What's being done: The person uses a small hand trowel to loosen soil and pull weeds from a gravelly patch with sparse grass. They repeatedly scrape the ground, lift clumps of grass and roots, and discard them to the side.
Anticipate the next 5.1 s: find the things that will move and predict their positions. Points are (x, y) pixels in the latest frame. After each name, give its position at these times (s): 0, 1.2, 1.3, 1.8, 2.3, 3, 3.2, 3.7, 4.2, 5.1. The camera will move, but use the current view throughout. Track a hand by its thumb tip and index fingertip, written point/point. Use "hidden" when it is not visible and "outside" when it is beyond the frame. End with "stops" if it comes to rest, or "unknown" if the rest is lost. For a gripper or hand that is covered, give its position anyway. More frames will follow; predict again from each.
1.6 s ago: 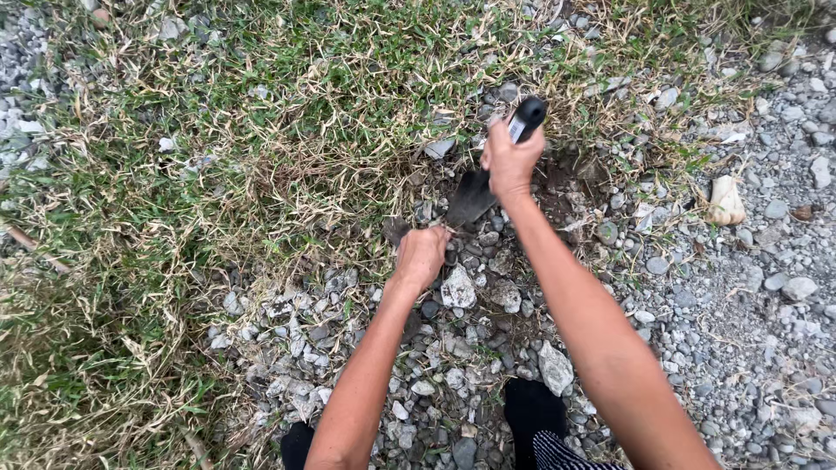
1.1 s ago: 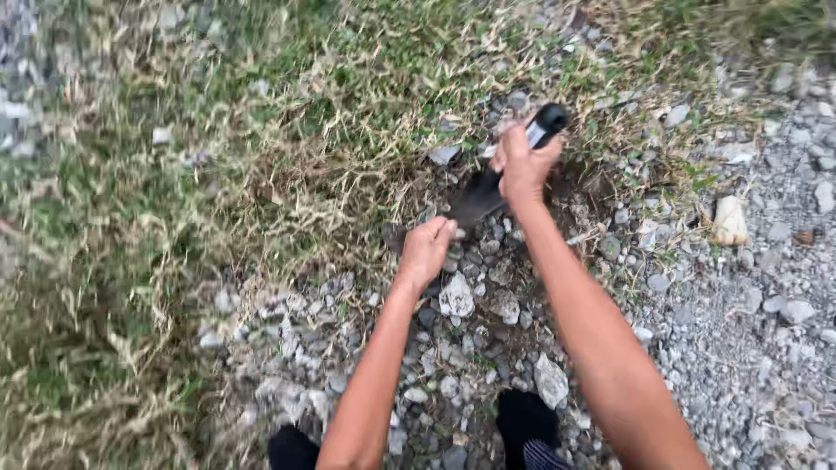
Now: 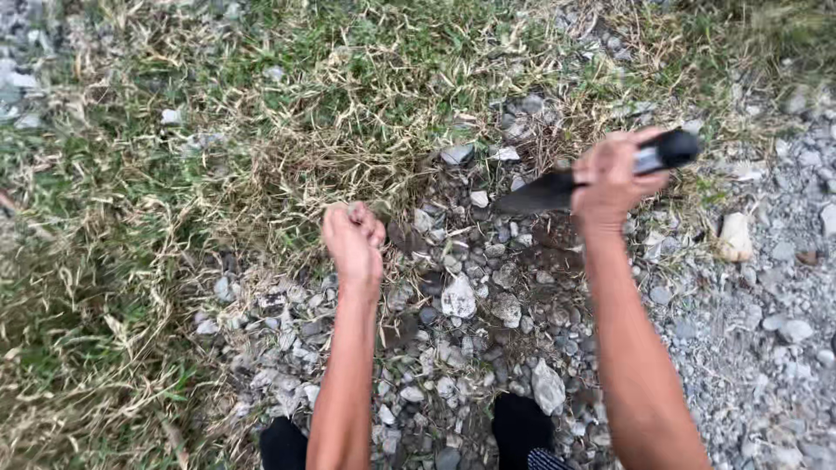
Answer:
black hand trowel: (590, 178) (580, 99) (574, 79) (559, 136) (564, 126) (518, 133) (527, 139) (606, 106) (541, 123) (562, 135)
clump of dry grass and roots: (358, 191) (350, 179) (351, 178) (340, 171) (356, 204) (329, 194) hidden hidden hidden hidden
tangled tuft of grass: hidden hidden hidden hidden hidden hidden (421, 166) (453, 186) (443, 193) (306, 240)
left hand: (346, 205)/(347, 209) (357, 196)/(374, 199) (364, 208)/(378, 210) (349, 207)/(346, 196) (402, 215)/(412, 226) (202, 153)/(182, 128) (443, 164)/(447, 159) (484, 191)/(483, 203) (476, 203)/(476, 211) (312, 270)/(315, 269)
right hand: (605, 132)/(614, 144) (561, 76)/(604, 56) (554, 71)/(590, 43) (561, 93)/(580, 96) (581, 79)/(582, 94) (540, 80)/(558, 83) (543, 91)/(558, 98) (609, 63)/(633, 58) (582, 92)/(582, 73) (571, 89)/(587, 87)

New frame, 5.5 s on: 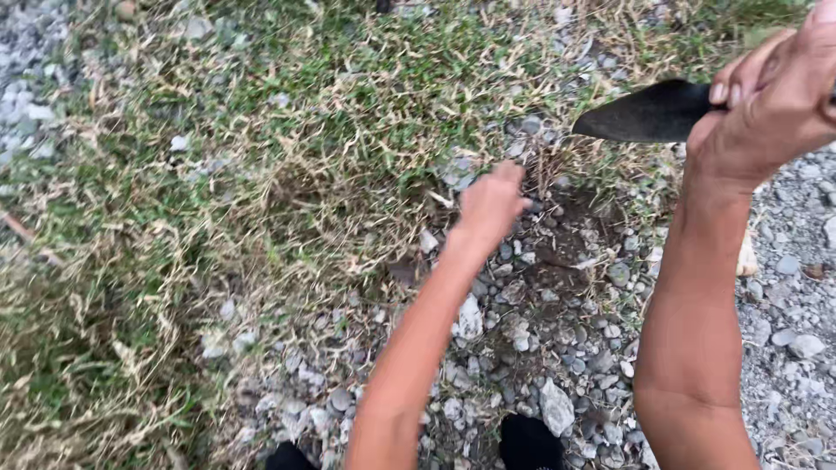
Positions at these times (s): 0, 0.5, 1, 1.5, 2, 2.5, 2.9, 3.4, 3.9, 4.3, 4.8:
black hand trowel: (699, 110) (692, 103) (681, 96) (748, 147) (691, 204) (711, 247) (673, 265) (708, 260) (695, 258) (676, 262) (692, 254)
small weed with roots: hidden hidden hidden hidden hidden hidden hidden hidden (539, 270) (572, 281) (511, 275)
left hand: (528, 201)/(517, 174) (547, 178)/(541, 183) (508, 232)/(508, 231) (358, 203)/(354, 201) (551, 255)/(559, 248) (600, 316)/(592, 278) (584, 314)/(575, 326) (423, 220)/(425, 233) (507, 293)/(502, 298) (562, 343)/(556, 323) (468, 274)/(470, 273)
right hand: (816, 45)/(762, 84) (743, 57)/(753, 69) (736, 50)/(754, 56) (835, 77)/outside (711, 147)/(723, 156) (752, 192)/(752, 208) (710, 209)/(726, 223) (728, 205)/(734, 223) (681, 222)/(691, 232) (647, 230)/(667, 236) (694, 214)/(705, 222)

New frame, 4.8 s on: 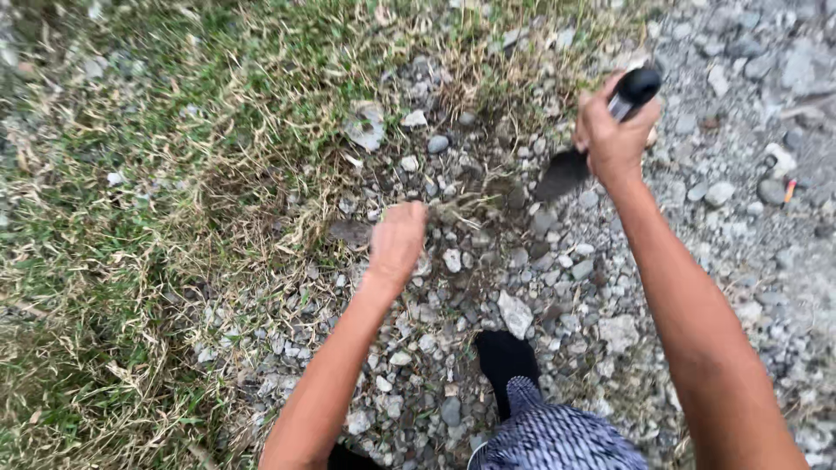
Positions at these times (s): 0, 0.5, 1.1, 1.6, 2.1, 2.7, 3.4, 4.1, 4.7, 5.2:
black hand trowel: (596, 138) (623, 126) (530, 26) (425, 6) (415, 47) (360, 127) (387, 83) (382, 14) outside outside
small weed with roots: (455, 209) (145, 93) hidden hidden hidden hidden hidden hidden hidden hidden
clump of green and dry grass: hidden hidden hidden hidden hidden hidden hidden (306, 107) (313, 123) (290, 102)
left hand: (414, 218)/(414, 216) (120, 153)/(116, 155) (252, 252)/(260, 207) (320, 196)/(310, 195) (317, 189)/(317, 206) (305, 195)/(311, 210) (253, 156)/(220, 79) (287, 111)/(303, 133) (298, 124)/(312, 138) (279, 114)/(300, 137)
right hand: (588, 100)/(599, 104) (650, 47)/(671, 49) outside outside (433, 5)/(443, 12) (382, 66)/(384, 76) (398, 40)/(406, 45) outside outside outside

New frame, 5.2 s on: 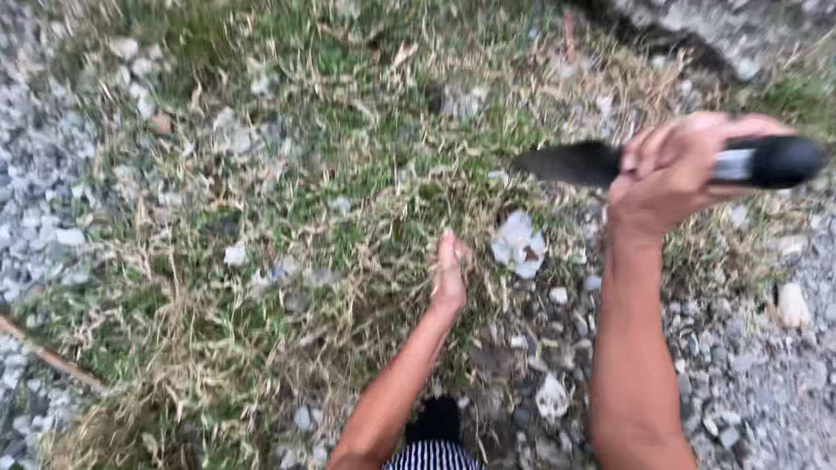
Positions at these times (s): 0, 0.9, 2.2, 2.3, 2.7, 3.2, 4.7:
black hand trowel: (660, 163) (542, 181) (471, 205) (481, 193) (495, 202) (505, 199) (559, 176)
clump of green and dry grass: (455, 225) (456, 249) (455, 255) stops
left hand: (443, 236)/(455, 259) (471, 277)/(470, 289) (479, 285)/(479, 288) (478, 285)/(477, 288) (475, 282)/(475, 287) (471, 279)/(468, 289) (473, 285)/(468, 295)
right hand: (633, 148)/(668, 125) (561, 142)/(581, 126) (470, 169)/(490, 164) (480, 172)/(498, 152) (499, 168)/(513, 163) (540, 172)/(538, 152) (535, 159)/(546, 170)

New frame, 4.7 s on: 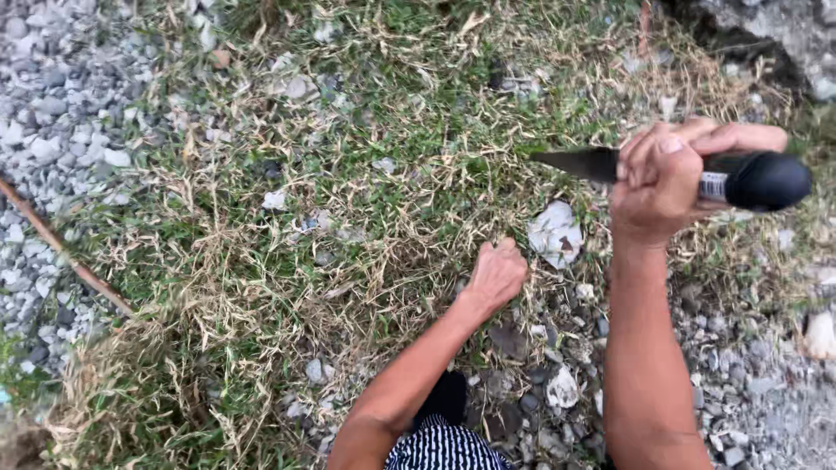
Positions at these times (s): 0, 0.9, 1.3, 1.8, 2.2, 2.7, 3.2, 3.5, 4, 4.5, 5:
black hand trowel: (660, 171) (648, 193) (635, 192) (610, 194) (636, 205) (712, 241) (640, 227) (613, 239) (596, 226) (756, 174) (749, 187)
clump of green and dry grass: (499, 235) (487, 239) (488, 246) (483, 238) (204, 115) hidden hidden hidden hidden hidden hidden
left hand: (517, 273)/(509, 282) (465, 231)/(479, 260) (467, 233)/(474, 262) (467, 225)/(476, 255) (265, 136)/(196, 121) (533, 304)/(507, 275) (511, 300)/(511, 292) (502, 286)/(503, 286) (450, 241)/(460, 246) (527, 295)/(544, 281) (550, 312)/(543, 285)
right hand: (637, 149)/(646, 162) (609, 171)/(644, 171) (612, 162)/(648, 148) (602, 157)/(622, 168) (649, 172)/(669, 164) (737, 203)/(752, 214) (677, 179)/(685, 188) (650, 186)/(664, 192) (608, 175)/(616, 188) outside/(813, 144) outside/(783, 171)

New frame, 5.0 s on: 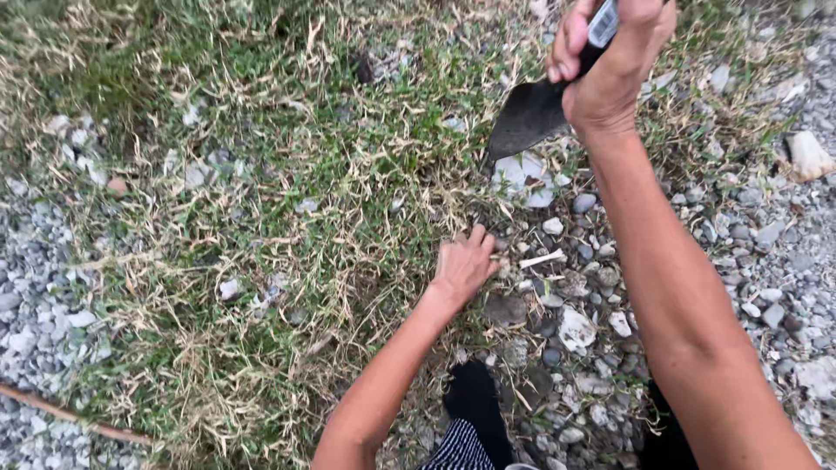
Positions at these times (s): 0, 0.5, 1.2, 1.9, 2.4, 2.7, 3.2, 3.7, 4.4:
black hand trowel: (564, 78) (532, 120) (567, 89) (551, 135) (586, 121) (559, 173) (542, 193) (525, 182) (536, 159)
small tuft of grass with roots: hidden hidden hidden (467, 224) (463, 226) (462, 227) (448, 225) (447, 244) (444, 249)
left hand: (504, 264)/(487, 243) (502, 246)/(480, 237) (506, 263)/(481, 256) (495, 246)/(476, 257) (489, 261)/(465, 245) (493, 264)/(471, 251) (452, 228)/(453, 236) (438, 232)/(447, 234) (427, 236)/(431, 252)
right hand: outside/(589, 45) (580, 45)/(555, 73) (605, 18)/(571, 46) (584, 58)/(557, 88) (666, 66)/(608, 91) (621, 95)/(587, 118) (576, 134)/(550, 153) (600, 115)/(564, 130) (640, 117)/(580, 137)

